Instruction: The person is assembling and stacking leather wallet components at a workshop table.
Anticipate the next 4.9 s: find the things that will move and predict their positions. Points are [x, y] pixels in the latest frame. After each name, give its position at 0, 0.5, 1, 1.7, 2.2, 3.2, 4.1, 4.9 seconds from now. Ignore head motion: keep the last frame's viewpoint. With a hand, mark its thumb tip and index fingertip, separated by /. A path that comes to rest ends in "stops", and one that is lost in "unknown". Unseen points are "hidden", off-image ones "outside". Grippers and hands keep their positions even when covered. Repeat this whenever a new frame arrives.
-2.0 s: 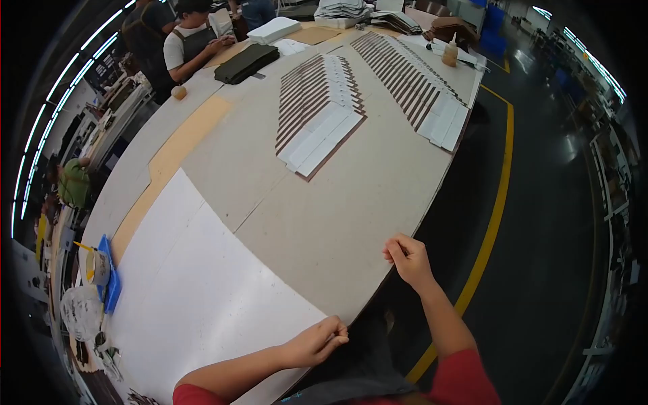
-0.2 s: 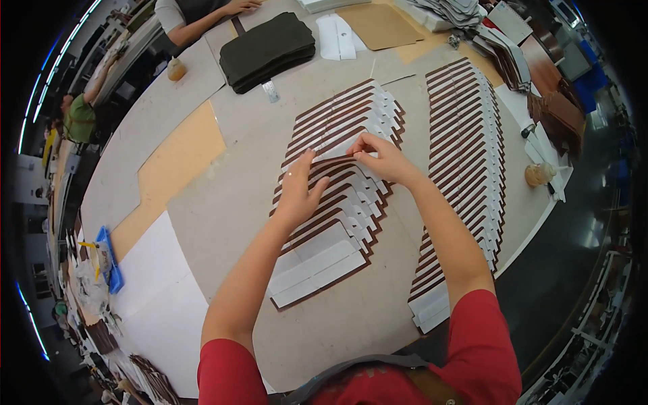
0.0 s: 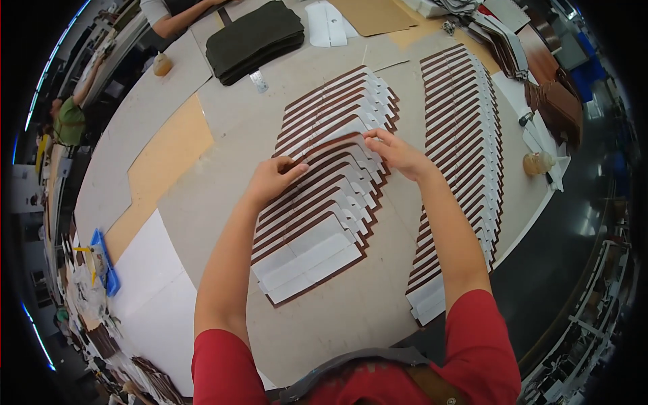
fanned stack of brown-edged white wallet panels: [312, 221] [307, 245] [211, 341] [194, 343] stops
fanned stack of brown-edged white wallet panels: [336, 106] [336, 106] [336, 106] [337, 138] [328, 130] outside [190, 357] [187, 353]
left hand: [304, 169]/[295, 169] [275, 253]/[272, 239] [202, 354]/[195, 346] [308, 216]/[307, 195] [360, 167]/[361, 142] outside [244, 390]/[248, 388] [265, 371]/[266, 367]
right hand: [365, 145]/[365, 146] [334, 232]/[339, 215] [189, 318]/[174, 309] [392, 95]/[400, 90] [369, 116]/[371, 104] outside [166, 328]/[164, 322] [161, 334]/[158, 330]

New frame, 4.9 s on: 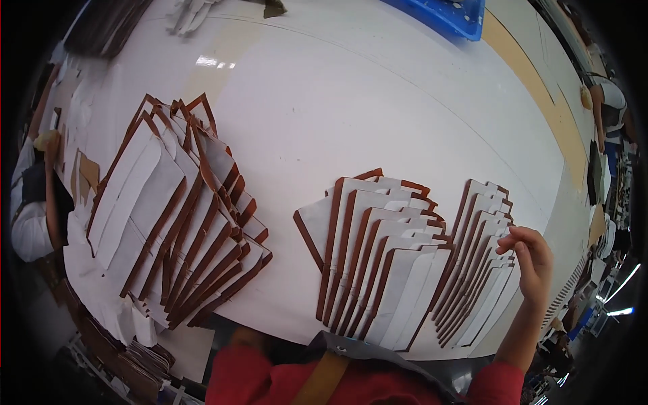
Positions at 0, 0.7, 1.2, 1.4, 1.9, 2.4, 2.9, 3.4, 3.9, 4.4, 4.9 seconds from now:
fanned stack of brown-edged white wallet panels: [383, 258] [383, 258] [383, 258] [383, 258] [383, 258] [372, 277] [363, 285] [365, 286] [365, 288] stops
left hand: [292, 296]/[291, 291] [279, 255]/[279, 246] [314, 364]/[332, 360] [323, 363]/[341, 357] [375, 331]/[397, 320] [392, 265]/[404, 242] [384, 253]/[394, 240] [397, 250]/[407, 246] [390, 256]/[412, 253] [390, 255]/[413, 253] [390, 258]/[408, 255]
right hand: [514, 244]/[508, 227] [374, 360]/[375, 356] [338, 370]/[340, 366] [345, 365]/[346, 361] [398, 358]/[398, 360] [410, 356]/[415, 349] [426, 255]/[428, 240] [423, 259]/[422, 251] [425, 265]/[428, 256] [422, 267]/[426, 257] [433, 262]/[435, 253]

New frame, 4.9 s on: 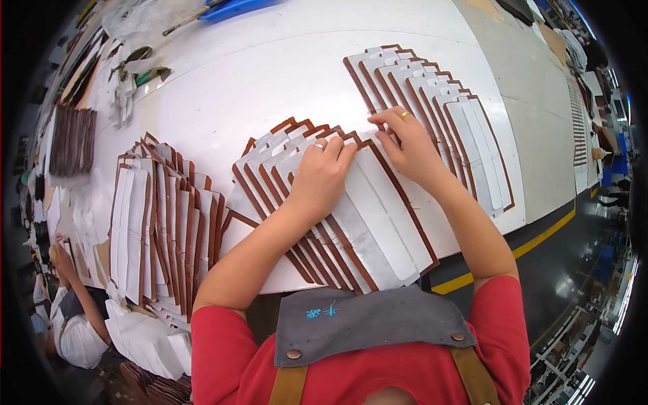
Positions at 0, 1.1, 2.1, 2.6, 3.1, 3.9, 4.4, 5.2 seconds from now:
fanned stack of brown-edged white wallet panels: [338, 206] [340, 208] [336, 207] [336, 208] [347, 213] [359, 208] [359, 209] [354, 211]
left hand: [341, 163]/[353, 149] [330, 154]/[338, 146] [325, 162]/[345, 146] [327, 163]/[345, 146] [336, 166]/[344, 148] [346, 161]/[353, 147] [341, 172]/[344, 151] [318, 157]/[321, 144]
right hand: [379, 137]/[373, 129] [360, 143]/[351, 140] [370, 147]/[358, 138] [375, 137]/[365, 129] [350, 138]/[347, 133] [384, 125]/[373, 115] [374, 147]/[358, 145] [368, 136]/[357, 129]

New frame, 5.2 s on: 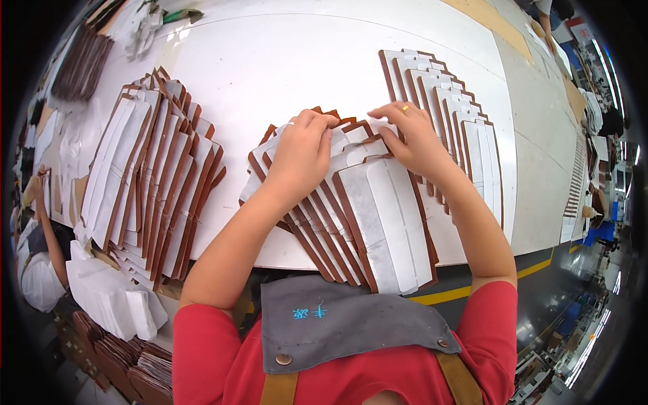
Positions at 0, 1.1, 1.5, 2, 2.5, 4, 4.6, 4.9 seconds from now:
left hand: [329, 136]/[336, 125] [317, 169]/[327, 146] [265, 169]/[250, 138] [264, 156]/[262, 135] [276, 156]/[270, 135] [251, 169]/[245, 154] [316, 217]/[309, 190] [311, 217]/[311, 189]
right hand: [384, 130]/[375, 120] [364, 131]/[363, 121] [351, 135]/[350, 114] [368, 159]/[364, 122] [376, 156]/[372, 120] [365, 185]/[370, 142] [370, 185]/[378, 145] [376, 182]/[408, 126]

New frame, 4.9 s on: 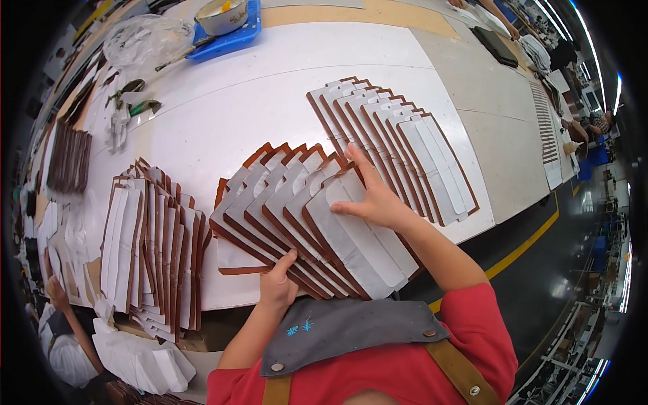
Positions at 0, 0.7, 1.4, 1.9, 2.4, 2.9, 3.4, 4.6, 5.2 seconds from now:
fanned stack of brown-edged white wallet panels: [316, 223] [316, 217] [322, 218] [320, 220] [321, 222] [323, 220] [333, 221] [338, 233] [338, 230]
pair of brown-edged white wallet panels: [239, 256] [239, 256] [239, 256] [239, 256] [231, 220] [242, 203] [255, 152] stops
left hand: [292, 253]/[286, 230] [290, 242]/[290, 219] [298, 238]/[300, 217] [251, 217]/[272, 201] [251, 217]/[272, 201] [245, 207]/[269, 191] [219, 162]/[207, 152] [306, 187]/[312, 180] [304, 192]/[318, 178]
right hand: [334, 207]/[346, 149] [349, 197]/[343, 181] [347, 191]/[346, 179] [342, 188]/[342, 178] [341, 192]/[337, 175] [343, 187]/[336, 165] [351, 188]/[340, 163] [332, 172]/[321, 174] [341, 172]/[326, 162]

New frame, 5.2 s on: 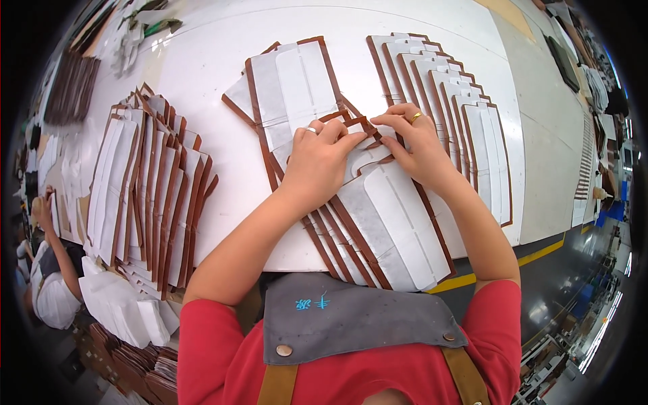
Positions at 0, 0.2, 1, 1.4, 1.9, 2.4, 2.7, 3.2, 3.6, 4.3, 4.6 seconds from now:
left hand: [340, 149]/[362, 138] [339, 151]/[361, 139] [336, 155]/[363, 138] [332, 134]/[338, 122] [334, 138]/[342, 127] [326, 145]/[348, 135] [324, 145]/[353, 131] [323, 147]/[355, 131] [326, 135]/[341, 120] [316, 131]/[329, 122] [314, 134]/[333, 124]
right hand: [389, 138]/[376, 123] [386, 141]/[374, 129] [390, 146]/[377, 141] [375, 120]/[364, 106] [371, 127]/[355, 119] [376, 135]/[363, 134] [386, 130]/[372, 122] [385, 137]/[368, 126] [378, 110]/[366, 101] [356, 120]/[343, 118] [363, 126]/[348, 124]

